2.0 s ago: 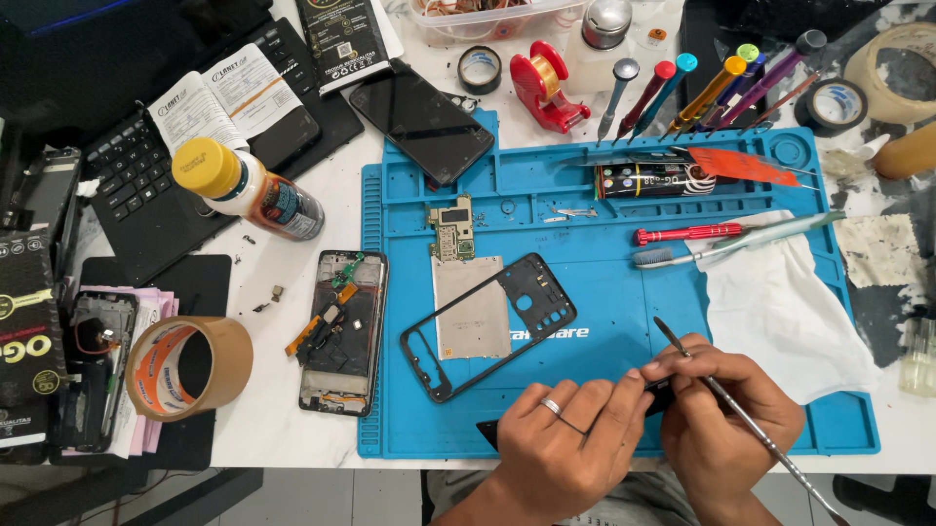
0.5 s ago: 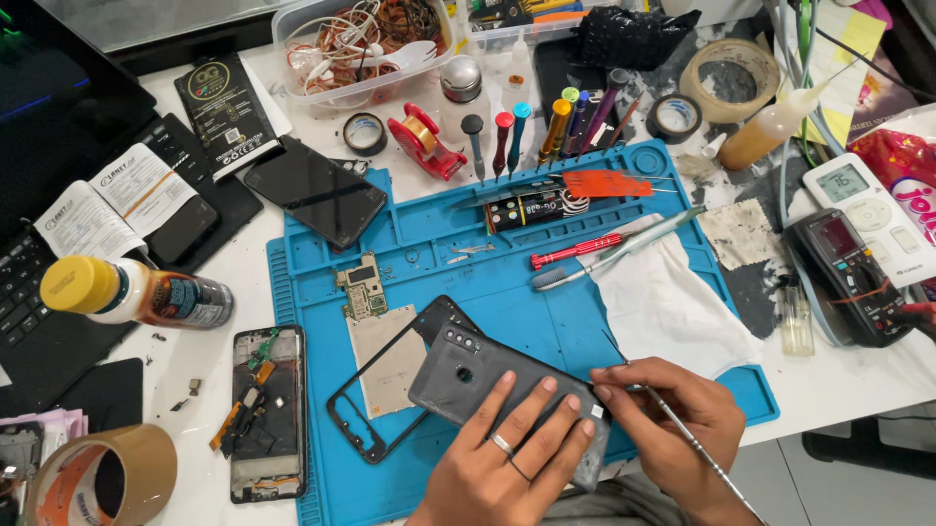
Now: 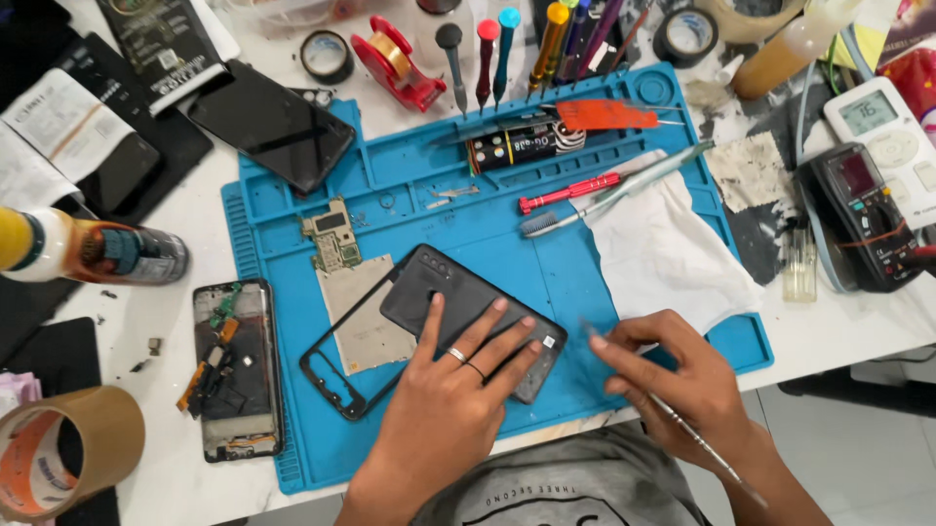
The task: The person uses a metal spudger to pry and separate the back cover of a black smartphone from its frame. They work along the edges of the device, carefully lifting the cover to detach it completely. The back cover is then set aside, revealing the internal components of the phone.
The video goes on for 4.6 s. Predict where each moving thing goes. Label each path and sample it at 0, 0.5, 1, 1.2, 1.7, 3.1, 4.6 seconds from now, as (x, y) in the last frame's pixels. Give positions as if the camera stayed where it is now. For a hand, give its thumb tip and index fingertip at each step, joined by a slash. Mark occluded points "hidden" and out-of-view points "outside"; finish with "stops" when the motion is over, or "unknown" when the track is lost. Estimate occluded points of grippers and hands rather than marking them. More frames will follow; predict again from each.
black phone back cover: (472, 323) (470, 314) (467, 309) (464, 308) stops
metal spudger: (677, 418) (629, 426) (629, 384) (609, 378) (598, 378) (598, 379) (556, 353)
left hand: (509, 379)/(542, 348) (544, 406)/(539, 350) (533, 388)/(532, 348) (529, 388)/(527, 346) (527, 393)/(526, 346) (526, 393)/(527, 348) (516, 384)/(519, 348)
right hand: (612, 376)/(594, 334) (584, 395)/(577, 374) (579, 363)/(565, 348) (562, 356)/(547, 340) (552, 355)/(543, 339) (558, 353)/(549, 340) (516, 334)/(512, 323)

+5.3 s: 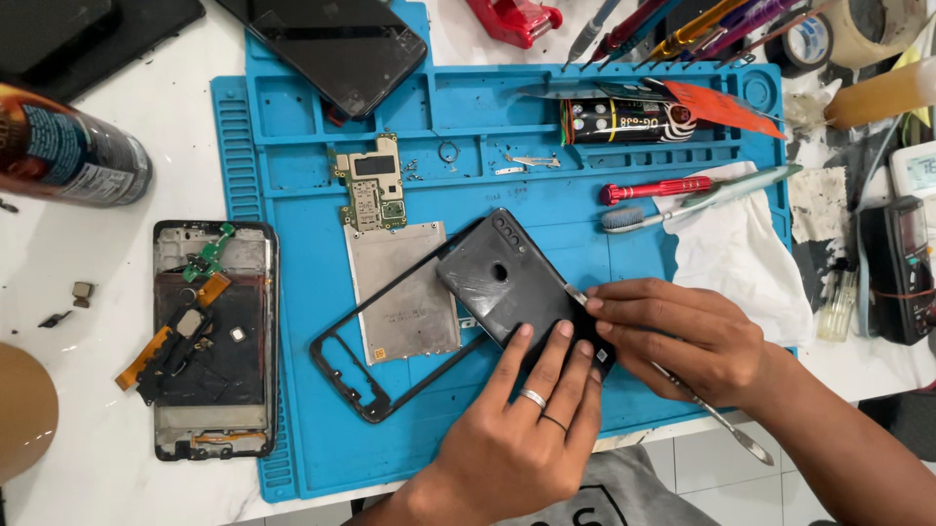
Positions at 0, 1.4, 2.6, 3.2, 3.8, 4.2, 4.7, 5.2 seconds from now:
metal spudger: (668, 376) (663, 367) (659, 368) (669, 373) (683, 380) (673, 368) (677, 366) (686, 362)
left hand: (602, 404)/(596, 383) (629, 412)/(620, 395) (626, 409)/(610, 397) (628, 407)/(612, 396) (625, 395)/(612, 393) stops
right hand: (611, 346)/(611, 337) (603, 336)/(595, 314) (595, 326)/(591, 317) (598, 326)/(604, 325) (613, 315)/(618, 324) (602, 316)/(600, 314) (601, 313)/(596, 311) (599, 305)/(597, 313)

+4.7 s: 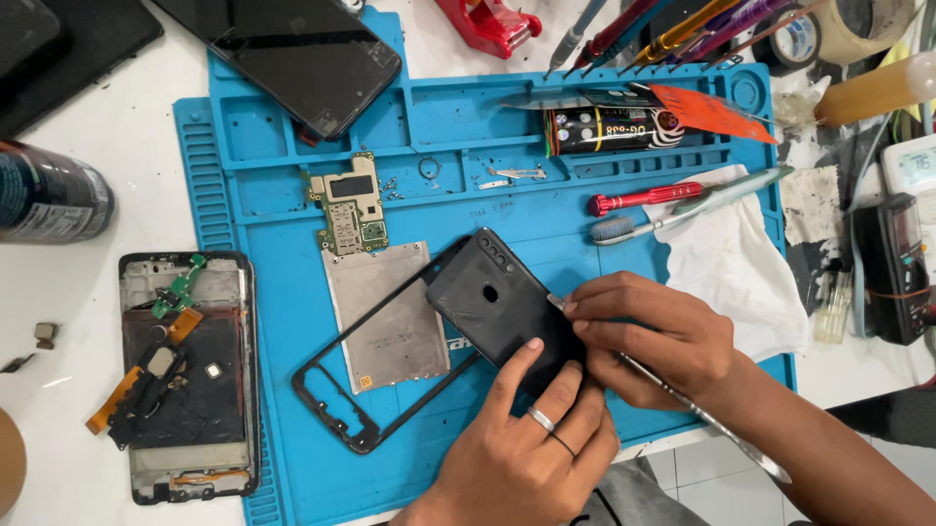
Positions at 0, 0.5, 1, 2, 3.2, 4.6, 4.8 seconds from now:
black phone back cover: (513, 321) (511, 321) (511, 319) (510, 316) (513, 320) (550, 354) (547, 354)
metal spudger: (668, 389) (677, 384) (680, 374) (692, 380) (634, 339) (663, 409) (651, 405)
left hand: (615, 418)/(601, 418) (610, 419)/(600, 417) (594, 412)/(594, 409) (612, 414)/(600, 413) (602, 411)/(596, 414) (628, 469)/(616, 475) (631, 459)/(619, 475)
right hand: (588, 334)/(583, 331) (585, 325)/(584, 333) (584, 324)/(585, 331) (598, 319)/(595, 337) (545, 294)/(540, 290) (595, 360)/(589, 344) (586, 351)/(585, 339)

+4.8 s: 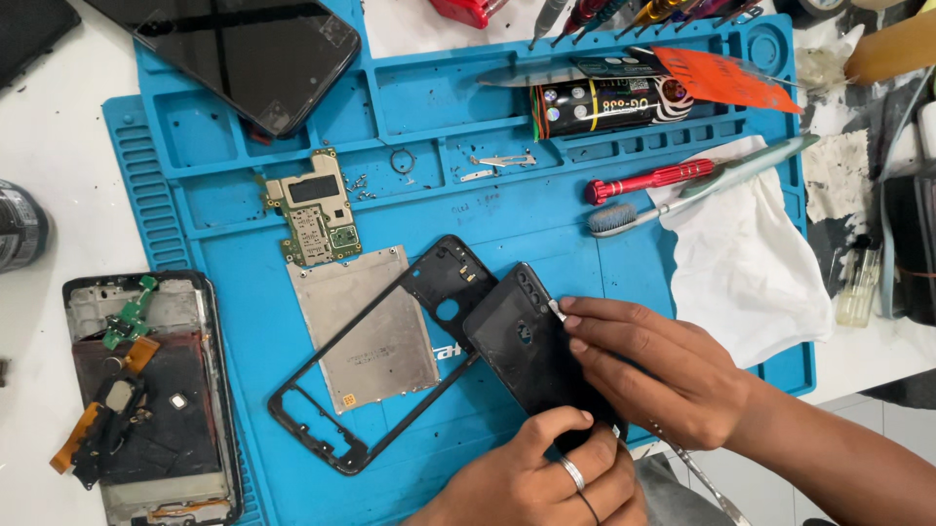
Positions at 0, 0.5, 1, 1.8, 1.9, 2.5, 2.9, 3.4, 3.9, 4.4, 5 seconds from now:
metal spudger: (655, 424) (654, 411) (650, 411) (656, 429) (650, 419) (648, 415) (647, 430) (645, 418) (642, 406) (656, 432) (646, 426)
right hand: (583, 364)/(582, 348) (577, 348)/(580, 336) (579, 353)/(581, 345) (581, 369)/(595, 366) (573, 351)/(595, 361) (570, 347)/(601, 359) (574, 366)/(598, 373) (570, 356)/(595, 362) (560, 340)/(580, 344) (582, 373)/(609, 376) (571, 369)/(592, 366)

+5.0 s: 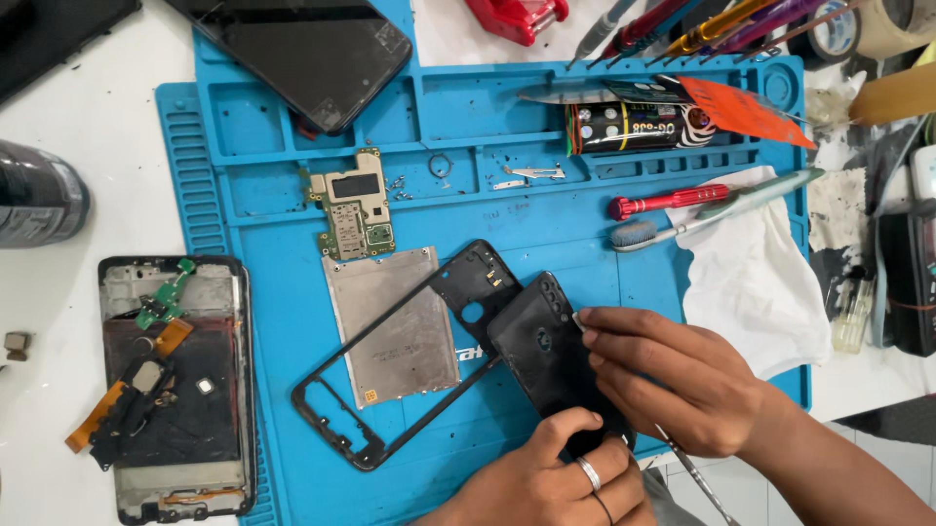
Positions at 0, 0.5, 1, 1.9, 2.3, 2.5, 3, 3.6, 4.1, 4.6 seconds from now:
black phone back cover: (560, 365) (558, 367) (556, 370) (558, 367) (556, 369) (555, 369) (556, 370) (556, 371) (556, 373) (614, 444)
metal spudger: (667, 435) (655, 428) (653, 422) (659, 415) (663, 442) (663, 418) (660, 418) (667, 430) (800, 401) (905, 511)
left hand: (651, 496)/(625, 504) (652, 490)/(622, 506) (649, 487)/(621, 505) (643, 487)/(624, 504) (647, 497)/(616, 505) (639, 486)/(622, 502) (648, 492)/(621, 502) (641, 484)/(621, 499) (642, 494)/(632, 490) outside
right hand: (597, 377)/(614, 376) (588, 371)/(602, 363) (585, 360)/(595, 355) (591, 360)/(602, 355) (597, 383)/(613, 381) (584, 356)/(604, 354) (590, 362)/(587, 344) (586, 363)/(597, 353) (673, 343)/(672, 326) (693, 455)/(702, 445)

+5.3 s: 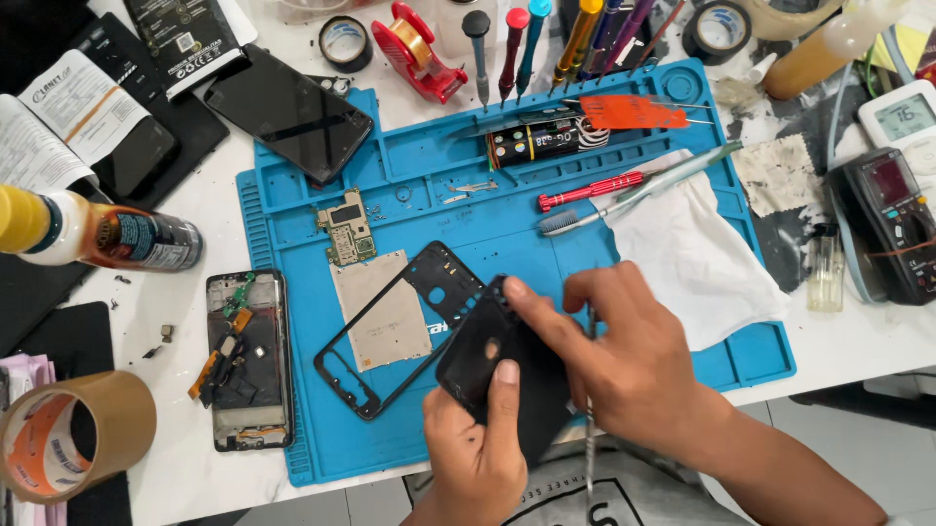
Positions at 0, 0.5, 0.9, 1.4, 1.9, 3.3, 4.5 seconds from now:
black phone back cover: (510, 373) (471, 356) (468, 347) (387, 353) (270, 385) (456, 374) (482, 373)
metal spudger: (591, 412) (592, 455) (590, 457) (622, 456) (631, 439) (630, 291) (630, 291)
left hand: (507, 363)/(514, 330) (465, 354)/(469, 303) (455, 344)/(446, 295) (373, 345)/(330, 289) (267, 373)/(182, 321) (487, 374)/(456, 284) (260, 434)/(369, 280)
right hand: (570, 325)/(534, 289) (562, 366)/(545, 356) (562, 365)/(511, 324) (583, 353)/(568, 329) (559, 370)/(578, 308) (573, 494)/(552, 356) (566, 417)/(523, 367)

